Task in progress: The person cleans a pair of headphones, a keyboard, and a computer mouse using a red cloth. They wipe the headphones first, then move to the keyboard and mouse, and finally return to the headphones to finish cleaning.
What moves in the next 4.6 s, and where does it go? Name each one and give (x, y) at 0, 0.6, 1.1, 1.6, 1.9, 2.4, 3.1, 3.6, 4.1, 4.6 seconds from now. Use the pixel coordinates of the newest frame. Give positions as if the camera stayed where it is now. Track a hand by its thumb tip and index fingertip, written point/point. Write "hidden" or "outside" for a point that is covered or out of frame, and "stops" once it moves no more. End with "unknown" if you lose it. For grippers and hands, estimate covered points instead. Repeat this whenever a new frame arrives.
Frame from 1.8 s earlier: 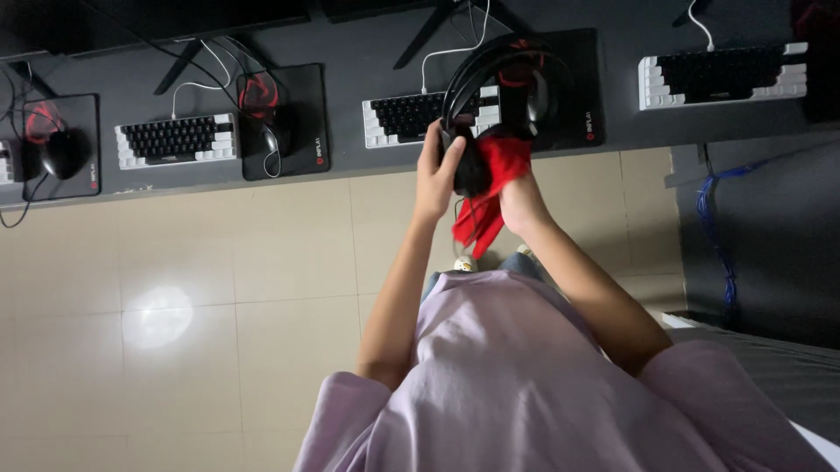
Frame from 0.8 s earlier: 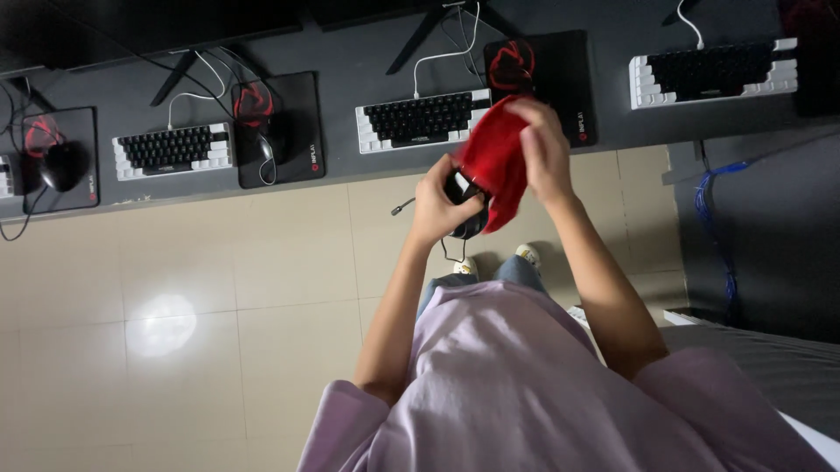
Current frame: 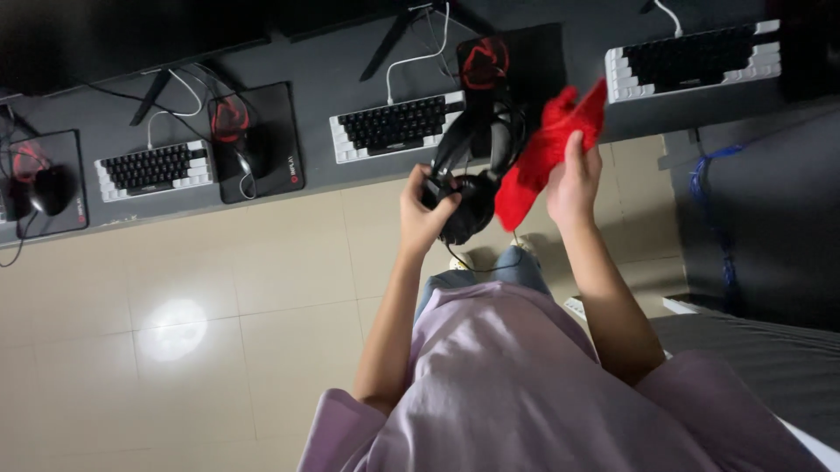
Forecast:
black headphones: (475, 168) (465, 198) (464, 209) (451, 213) (449, 204) (414, 187) (467, 182) (383, 178) (396, 180) (371, 153)
red cloth: (551, 147) (485, 176) (480, 164) (463, 178) (470, 159) (478, 191) (494, 189) (471, 195) (482, 168) (467, 171)
left hand: (454, 196)/(442, 182) (471, 219)/(453, 182) (469, 225)/(454, 190) (470, 217)/(453, 186) (463, 223)/(445, 189) (437, 196)/(405, 159) (462, 226)/(442, 178) (388, 138)/(383, 138) (415, 145)/(407, 119) (416, 149)/(407, 122)
right hand: (573, 139)/(562, 121) (497, 172)/(495, 160) (489, 168)/(484, 154) (469, 188)/(466, 169) (480, 159)/(474, 154) (490, 200)/(467, 196) (532, 103)/(511, 91) (503, 205)/(475, 177) (485, 163)/(470, 132) (491, 172)/(481, 145)

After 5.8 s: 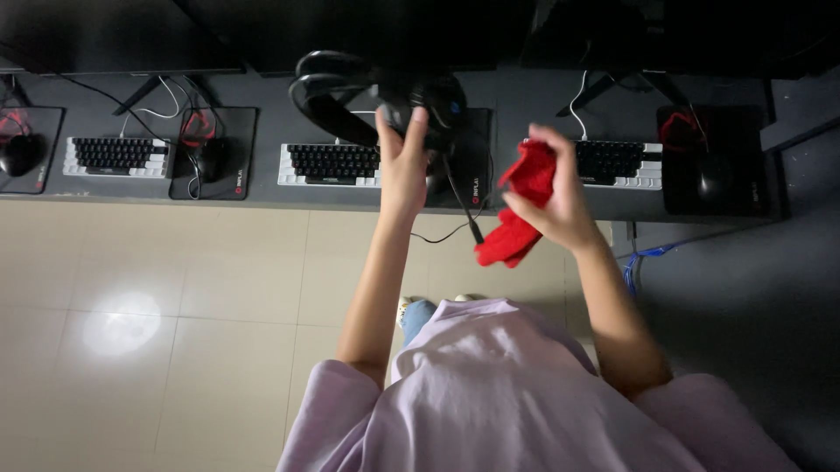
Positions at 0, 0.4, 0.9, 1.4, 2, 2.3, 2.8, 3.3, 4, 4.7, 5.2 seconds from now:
black headphones: (387, 105) (414, 76) outside outside outside outside outside hidden hidden hidden hidden
red cloth: (522, 203) (515, 192) (463, 105) outside outside (475, 81) (505, 123) (634, 192) (573, 175) (473, 148) (518, 158)
left hand: (418, 114)/(399, 97) (476, 114)/(450, 92) (425, 1)/outside outside outside outside (545, 20)/(552, 36) (601, 81)/(617, 66) (465, 164)/(458, 143) (441, 196)/(440, 168) (447, 172)/(433, 149)
right hand: (507, 192)/(532, 137) (465, 175)/(487, 53) outside outside outside (477, 24)/outside (539, 155)/(522, 138) (601, 186)/(585, 165) (553, 193)/(555, 179) (446, 153)/(455, 147) (502, 162)/(511, 156)

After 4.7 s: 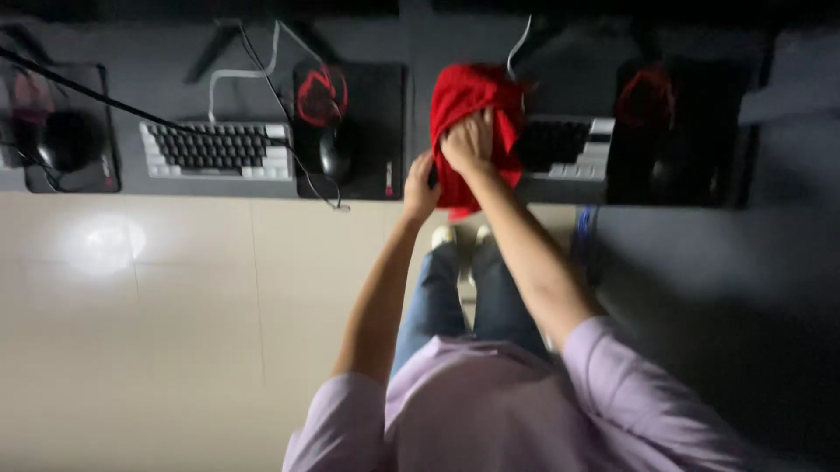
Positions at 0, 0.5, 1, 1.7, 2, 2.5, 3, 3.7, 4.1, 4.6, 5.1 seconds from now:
red cloth: (472, 125) (524, 142) (565, 127) (584, 203) (594, 216) (517, 133) (511, 143) (504, 164) (520, 165) (633, 236) (640, 222)
black and white keyboard: (528, 148) (528, 148) (528, 148) (525, 132) (592, 135) (523, 125) (496, 157) (494, 155) (553, 163) (612, 155) (549, 142)
left hand: (436, 181)/(434, 150) (442, 165)/(425, 138) (446, 164)/(428, 137) (541, 171)/(580, 100) (564, 194)/(605, 97) (515, 187)/(520, 113) (492, 221)/(489, 150) (493, 218)/(478, 134) (516, 223)/(526, 123) (564, 200)/(617, 117) (544, 180)/(579, 105)
right hand: (441, 132)/(451, 122) (505, 147)/(516, 139) (555, 123)/(575, 114) (548, 227)/(572, 207) (565, 217)/(602, 197) (490, 174)/(503, 132) (507, 159)/(506, 135) (491, 200)/(494, 170) (523, 184)/(507, 171) (683, 263)/(674, 219) (678, 264)/(664, 217)

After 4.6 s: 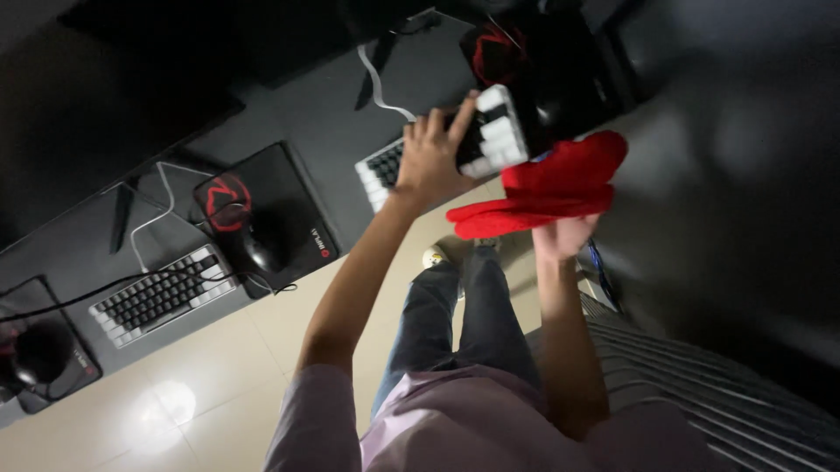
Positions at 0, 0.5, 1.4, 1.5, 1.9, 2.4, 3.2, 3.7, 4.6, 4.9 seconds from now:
red cloth: (551, 190) (548, 175) (441, 125) (433, 137) (431, 155) (399, 165) (401, 142) (416, 133) (495, 185) (529, 164)
black and white keyboard: (442, 149) (416, 148) (398, 166) (398, 166) (398, 166) (398, 166) (398, 166) (398, 166) (377, 176) (363, 180)
left hand: (472, 187)/(470, 95) (459, 170)/(452, 91) (399, 125)/(397, 125) (397, 135)/(397, 131) (396, 135)/(390, 131) (375, 142)/(364, 125) (360, 135)/(353, 136) (371, 185)/(351, 162) (371, 214)/(322, 176) (393, 198)/(352, 172)
right hand: (606, 195)/(578, 158) (601, 198)/(566, 161) (424, 106)/(420, 106) (400, 120)/(409, 120) (397, 103)/(392, 93) (380, 135)/(372, 122) (383, 85)/(375, 82) (392, 59)/(389, 55) (516, 167)/(509, 155) (575, 152)/(562, 130)

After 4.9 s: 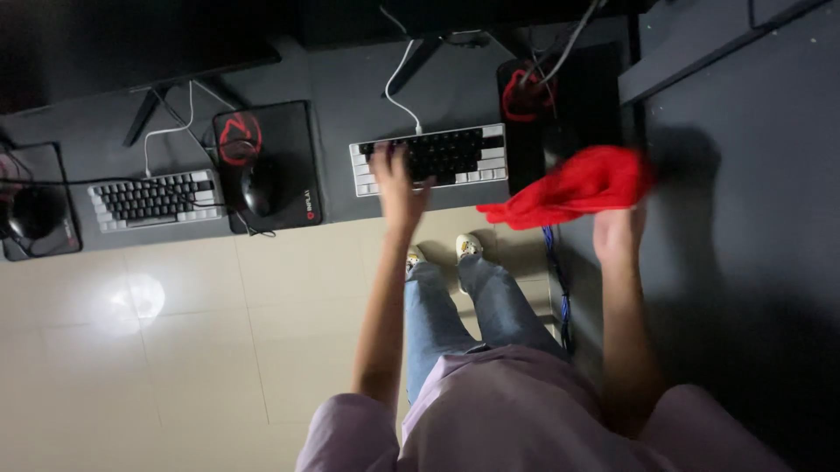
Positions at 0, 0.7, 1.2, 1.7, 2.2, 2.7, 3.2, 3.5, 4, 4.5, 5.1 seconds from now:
red cloth: (577, 186) (530, 141) (535, 157) (513, 184) (511, 158) (513, 133) (510, 129) (513, 137) (577, 192) (572, 203) (593, 156)
black computer mouse: (560, 142) (533, 160) (515, 173) (497, 179) (481, 204) (492, 207) (486, 202) (482, 183) (505, 141) (511, 117) hidden
black cable: (564, 50) (564, 50) (564, 50) (564, 50) (564, 50) (564, 50) (564, 50) (564, 50) (564, 50) (564, 50) (496, 24)
left hand: (433, 181)/(403, 145) (514, 152)/(513, 156) (509, 147)/(521, 147) (489, 164)/(498, 158) (486, 185)/(481, 168) (497, 198)/(495, 176) (488, 198)/(490, 178) (480, 173)/(480, 159) (522, 141)/(502, 130) (529, 123)/(505, 93) (518, 104)/(524, 104)
right hand: (628, 186)/(620, 163) (525, 138)/(539, 115) (535, 153)/(554, 132) (535, 162)/(534, 157) (525, 150)/(514, 137) (502, 63)/(500, 58) (494, 31)/(506, 28) (513, 89)/(502, 89) (611, 175)/(591, 163) (611, 188)/(587, 170) (657, 167)/(639, 95)

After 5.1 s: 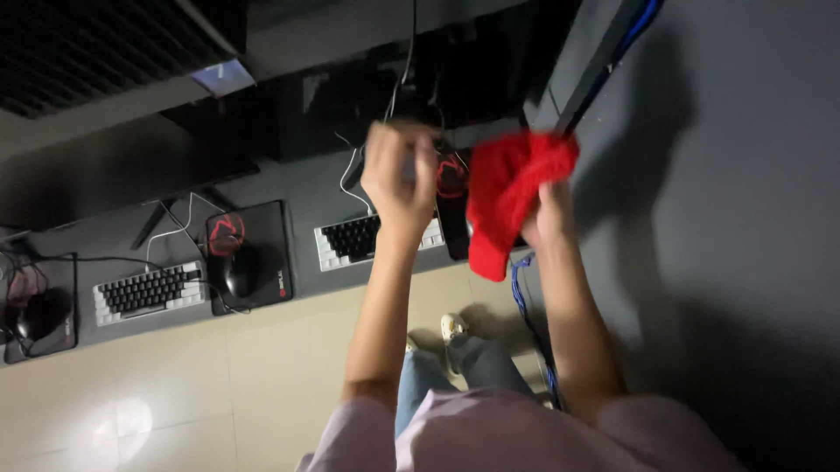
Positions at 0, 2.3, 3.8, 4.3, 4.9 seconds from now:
red cloth: (509, 190) (491, 170) (480, 180) (467, 213) (465, 218)
black cable: (399, 92) hidden (465, 49) (434, 68) (460, 119)
left hand: (422, 135)/(426, 136) (463, 10)/(453, 23) (467, 45)/(472, 34) outside/(426, 23) (473, 126)/(484, 103)
right hand: (551, 189)/(532, 147) (486, 95)/(492, 104) (464, 113)/(462, 119) (466, 155)/(465, 175) (489, 170)/(469, 167)

